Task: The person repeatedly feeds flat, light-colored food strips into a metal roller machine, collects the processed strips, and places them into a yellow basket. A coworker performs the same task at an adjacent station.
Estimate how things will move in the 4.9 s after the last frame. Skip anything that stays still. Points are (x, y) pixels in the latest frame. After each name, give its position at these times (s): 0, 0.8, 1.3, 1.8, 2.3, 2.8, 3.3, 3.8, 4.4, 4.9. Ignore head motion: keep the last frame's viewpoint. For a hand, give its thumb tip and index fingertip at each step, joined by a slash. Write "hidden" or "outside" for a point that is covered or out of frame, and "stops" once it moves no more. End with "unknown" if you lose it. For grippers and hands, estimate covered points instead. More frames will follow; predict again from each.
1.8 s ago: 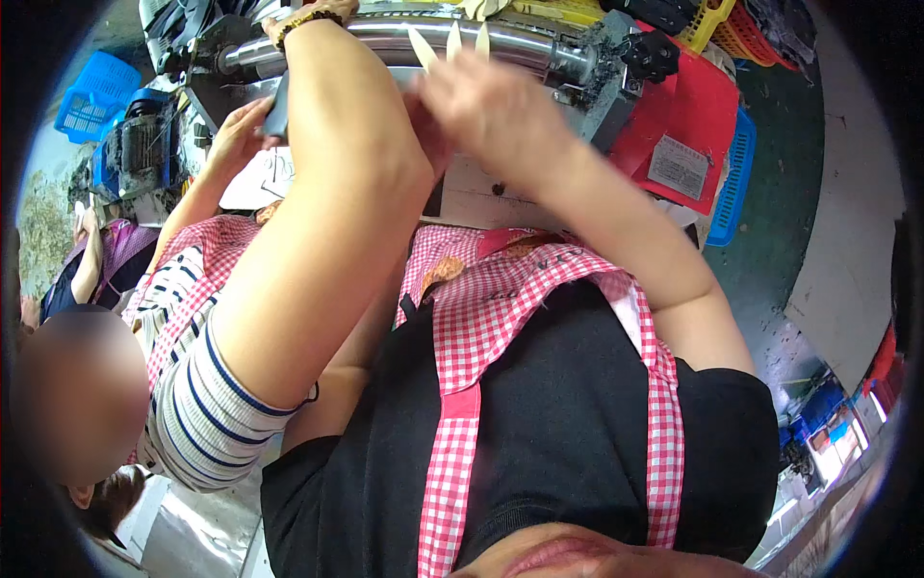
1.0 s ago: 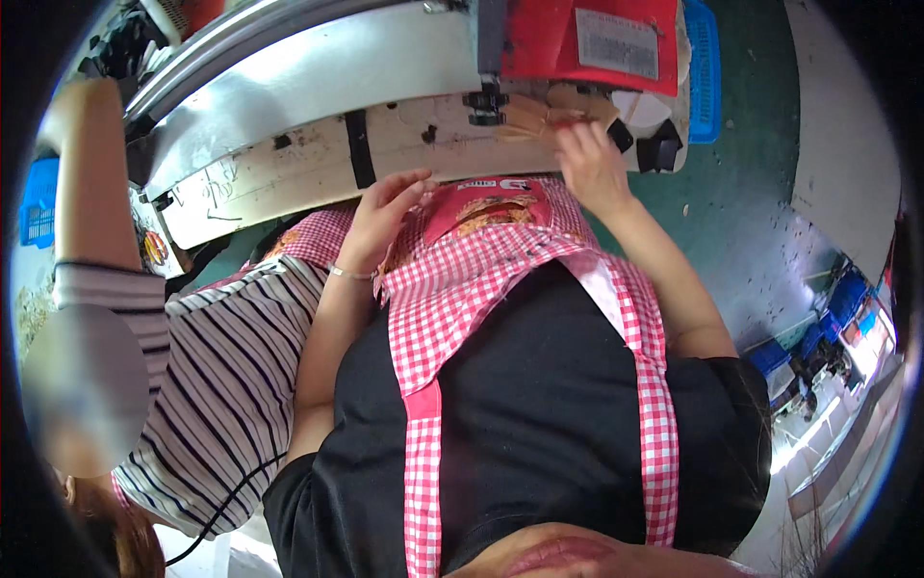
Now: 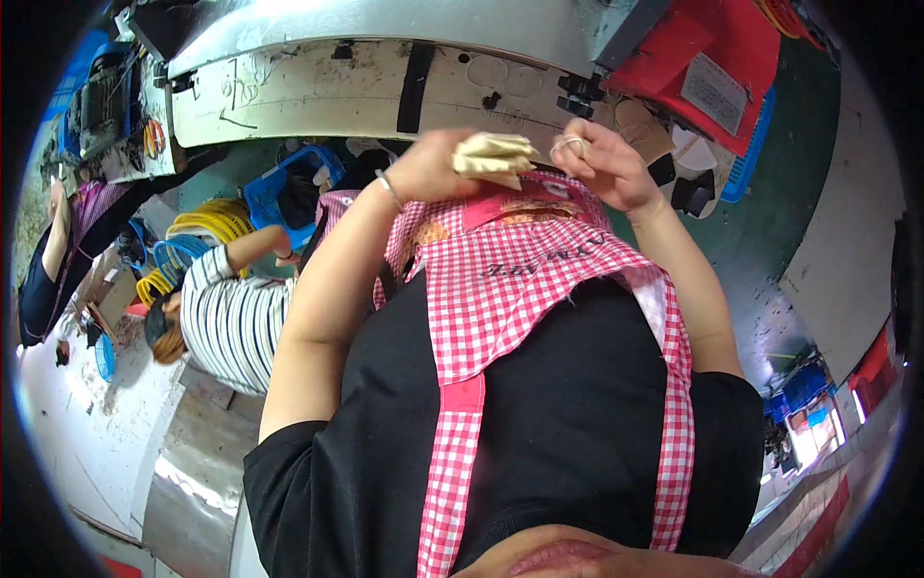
large bundle of beige strips: (491, 156) (513, 85) (548, 43) outside outside stops
small bunch of beige strips: hidden hidden hidden hidden hidden (536, 44) (545, 146) (547, 170) (552, 128) (530, 24)
left hand: (477, 181)/(483, 152) (505, 101)/(487, 65) (547, 52)/(529, 5) (549, 17)/outside (543, 24)/outside (512, 87)/(439, 48) (553, 162)/(560, 167) (556, 172)/(581, 174) (555, 132)/(587, 129) (536, 37)/(546, 35)
right hand: (574, 156)/(566, 159) (537, 108)/(533, 93) (577, 50)/(574, 28) outside outside (576, 51)/(563, 39) (542, 147)/(537, 136) (556, 153)/(544, 140) (570, 104)/(555, 92) (538, 2)/(541, 8)

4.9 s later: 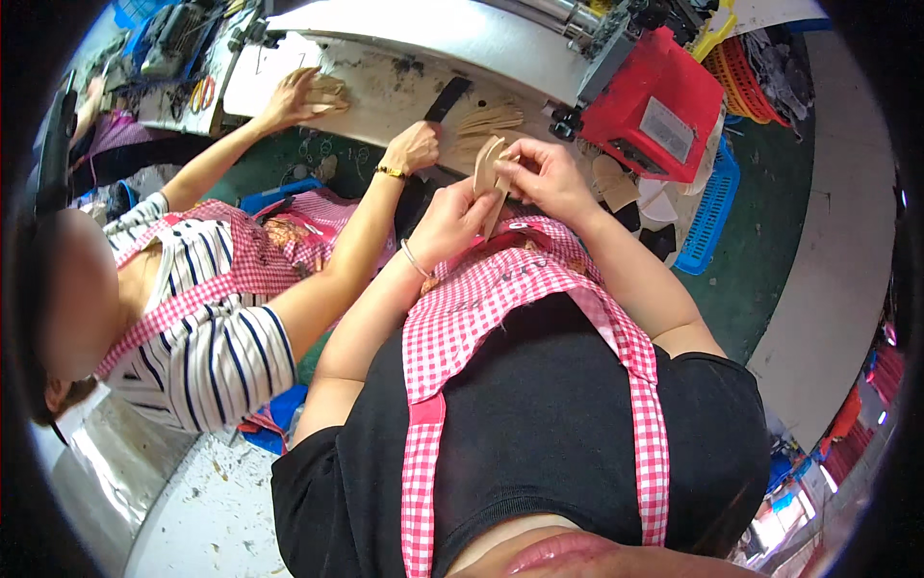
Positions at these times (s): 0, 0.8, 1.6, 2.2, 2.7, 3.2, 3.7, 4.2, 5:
small bunch of beige strips: (491, 181) (466, 133) (495, 74) (504, 53) (510, 37) hidden hidden hidden hidden
small bunch of beige strips: hidden hidden hidden hidden hidden hidden hidden (489, 166) (506, 108)
left hand: (493, 193)/(503, 188) (464, 136)/(476, 143) (499, 93)/(527, 110) (503, 34)/(521, 47) (477, 42)/(493, 50) (491, 165)/(490, 156) (475, 163)/(467, 156) (485, 173)/(482, 175) (510, 120)/(521, 131)
right hand: (498, 165)/(500, 169) (506, 139)/(507, 144) (513, 53)/(503, 40) outside (499, 81)/(498, 71) (525, 203)/(518, 195) (518, 186)/(517, 179) (505, 164)/(503, 167) (515, 105)/(509, 90)

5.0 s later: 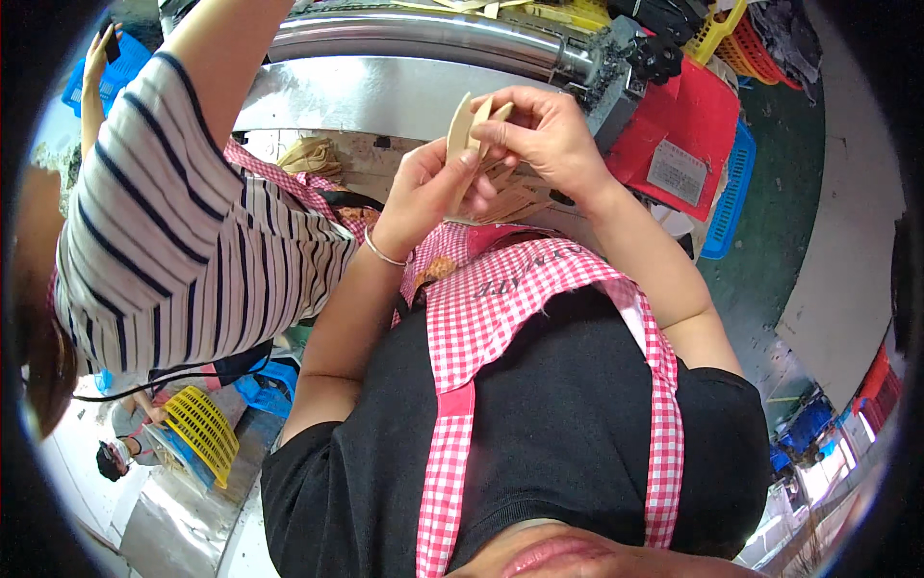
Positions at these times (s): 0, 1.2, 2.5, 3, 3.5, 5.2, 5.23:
small bunch of beige strips: (472, 130) (444, 6) (474, 5) hidden hidden hidden hidden
left hand: (474, 149)/(492, 155) (422, 47)/(468, 51) (419, 104)/(443, 91) (400, 7)/outside (446, 17)/outside (461, 184)/(462, 165) (463, 179)/(463, 159)
right hand: (476, 132)/(469, 112) (455, 42)/(442, 23) (453, 174)/(426, 149) (525, 26)/(516, 17) (507, 19)/outside (557, 154)/(540, 156) (551, 153)/(539, 157)

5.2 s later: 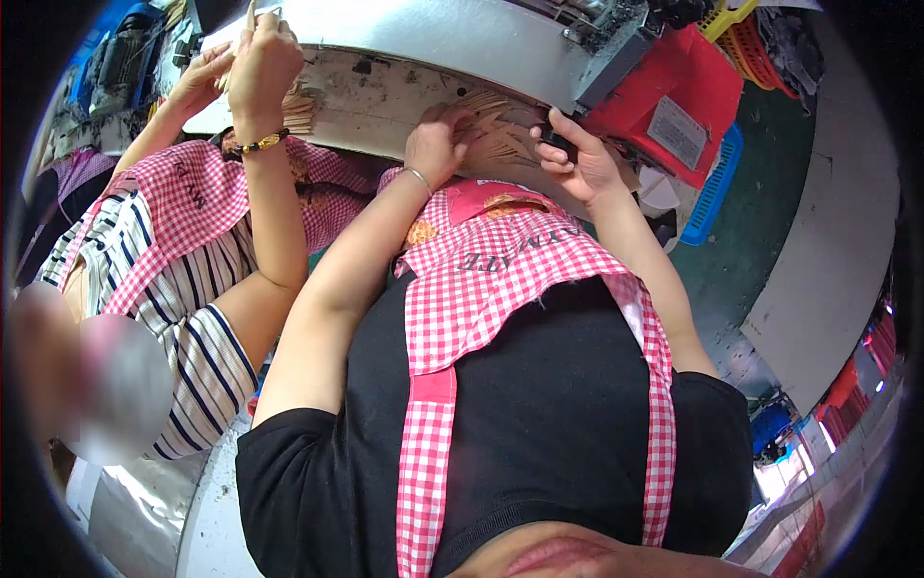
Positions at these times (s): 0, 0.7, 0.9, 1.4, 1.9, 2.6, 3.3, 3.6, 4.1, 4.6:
small bunch of beige strips: hidden hidden hidden (475, 139) (493, 159) (501, 119) (470, 61) (460, 27) outside outside
left hand: (459, 132)/(461, 111) (466, 133)/(463, 123) (465, 139)/(465, 125) (466, 152)/(467, 148) (465, 148)/(452, 130) (485, 114)/(497, 120) (470, 61)/(495, 66) (464, 20)/(491, 34) (455, 16)/(481, 31) (461, 58)/(477, 65)
right hand: (562, 117)/(547, 119) (527, 194)/(524, 169) (504, 179)/(507, 160) (484, 143)/(484, 131) (491, 152)/(489, 144) (514, 91)/(505, 63) (479, 34)/(468, 13) outside (468, 64)/(465, 55) (527, 59)/(514, 36)

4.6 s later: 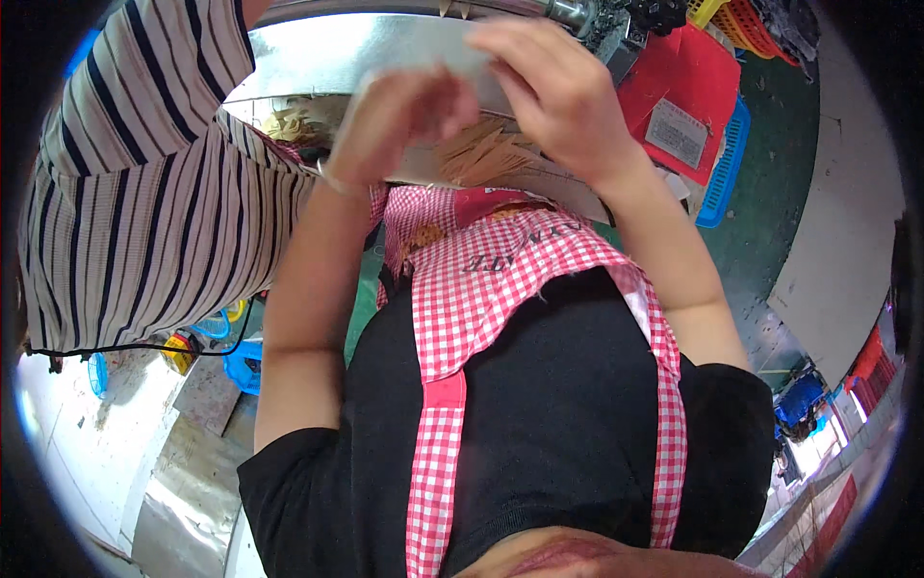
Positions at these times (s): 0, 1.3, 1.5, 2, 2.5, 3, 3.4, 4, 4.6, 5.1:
small bunch of beige strips: hidden (456, 93) (450, 72) (451, 55) (453, 38) (438, 25) hidden hidden hidden hidden
small bunch of beige strips: hidden hidden hidden hidden hidden hidden hidden (468, 151) (439, 53) outside
left hand: (439, 72)/(458, 75) (438, 99)/(467, 100) (451, 77)/(472, 85) (442, 6)/(472, 24) (444, 61)/(459, 72) (435, 18)/(452, 25) (455, 127)/(452, 114) (462, 165)/(461, 156) (437, 50)/(467, 61) (424, 18)/(454, 29)
right hand: (498, 66)/(479, 45) (482, 81)/(488, 82) (477, 36)/(483, 33) outside (452, 111)/(442, 96) (468, 159)/(451, 136) (516, 203)/(512, 186) (479, 151)/(476, 138) outside (444, 42)/(435, 32)

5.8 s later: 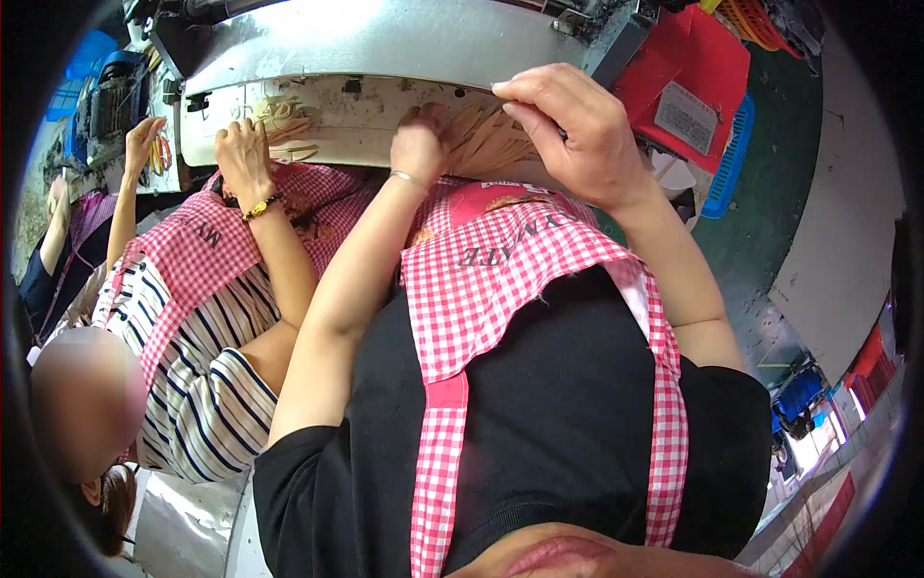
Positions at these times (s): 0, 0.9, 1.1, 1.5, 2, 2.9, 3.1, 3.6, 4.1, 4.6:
small bunch of beige strips: hidden (459, 155) (457, 132) (461, 114) (435, 56) (421, 7) (445, 16) hidden hidden hidden
small bunch of beige strips: hidden hidden hidden hidden hidden hidden hidden hidden (440, 141) (460, 133)
left hand: (453, 125)/(444, 122) (448, 131)/(483, 140) (450, 114)/(479, 117) (456, 106)/(483, 109) (443, 44)/(454, 54) (413, 25)/(434, 31) (408, 55)/(439, 67) (471, 146)/(461, 139) (431, 148)/(442, 142) (448, 125)/(477, 124)
right hand: (512, 108)/(510, 94) (470, 131)/(467, 124) (477, 106)/(473, 97) (483, 79)/(475, 44) outside (436, 65)/(432, 58) (479, 69)/(454, 48) (542, 157)/(536, 141) (484, 154)/(471, 137) (470, 102)/(462, 62)

